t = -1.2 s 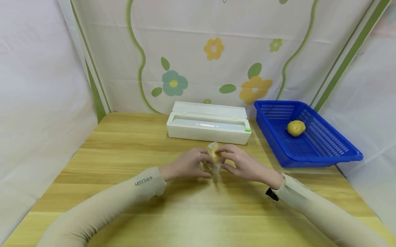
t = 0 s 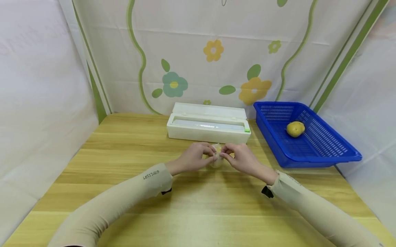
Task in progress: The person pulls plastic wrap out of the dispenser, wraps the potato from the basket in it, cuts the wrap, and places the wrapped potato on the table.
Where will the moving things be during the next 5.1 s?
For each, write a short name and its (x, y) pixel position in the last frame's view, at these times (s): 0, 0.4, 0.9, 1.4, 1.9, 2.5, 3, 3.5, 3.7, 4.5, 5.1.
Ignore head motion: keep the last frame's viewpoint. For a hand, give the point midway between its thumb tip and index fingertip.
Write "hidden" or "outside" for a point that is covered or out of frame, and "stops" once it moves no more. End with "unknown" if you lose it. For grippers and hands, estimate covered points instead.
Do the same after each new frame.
left hand: (216, 161) (216, 154) (216, 154) (213, 153) (216, 156) (215, 158) (216, 158) (217, 158) (216, 157) (210, 152) (210, 145)

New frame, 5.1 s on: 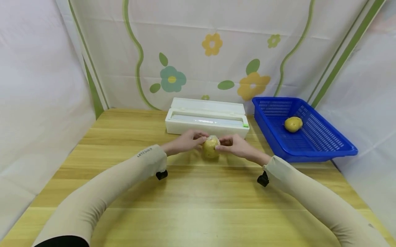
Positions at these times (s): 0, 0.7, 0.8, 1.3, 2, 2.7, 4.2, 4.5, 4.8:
yellow potato in plastic wrap: (212, 148) (211, 158) (211, 158) stops
left hand: (208, 140) (211, 152) (211, 159) (212, 162) (211, 160) (210, 161) (208, 159) stops
right hand: (215, 147) (216, 152) (214, 157) stops

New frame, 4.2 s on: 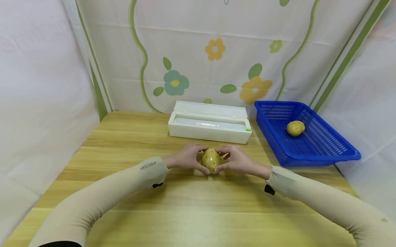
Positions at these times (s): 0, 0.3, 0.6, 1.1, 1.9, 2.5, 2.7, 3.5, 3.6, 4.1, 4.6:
yellow potato in plastic wrap: (211, 160) (210, 159) (210, 159) (211, 159) (211, 158) (211, 159) (210, 158) (188, 151) (182, 151) (160, 146) (137, 139)
left hand: (210, 162) (211, 161) (210, 160) (211, 161) (211, 161) (213, 162) (212, 161) (190, 154) (184, 153) (160, 147) (136, 138)
right hand: (215, 161) (214, 162) (214, 162) (214, 162) (216, 159) (219, 160) (221, 161) (224, 159) (224, 158) (224, 155) (228, 152)

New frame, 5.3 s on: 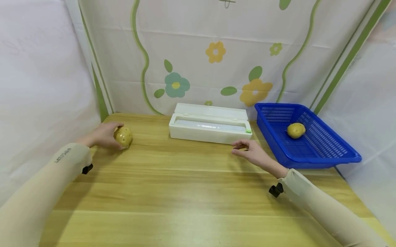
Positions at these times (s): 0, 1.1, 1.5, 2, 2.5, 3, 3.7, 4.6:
left hand: (121, 137) (124, 136) (123, 137) (124, 132) (149, 127) (176, 123) stops
right hand: (232, 149) (230, 150) (230, 149) (232, 148) (240, 135) (241, 128) stops

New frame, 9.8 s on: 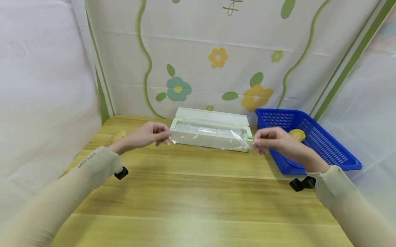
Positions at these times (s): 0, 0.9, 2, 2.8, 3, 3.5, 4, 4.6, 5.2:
clear plastic wrap sheet: (211, 136) (208, 154) (204, 160) (204, 161) (204, 162) (204, 164) (203, 167) stops
left hand: (168, 136) (164, 160) (160, 182) (159, 183) (159, 185) (159, 190) (154, 191) (158, 195) (158, 195)
right hand: (258, 144) (249, 176) (242, 188) (240, 191) (239, 193) (238, 205) (240, 211) (240, 207) (292, 132)

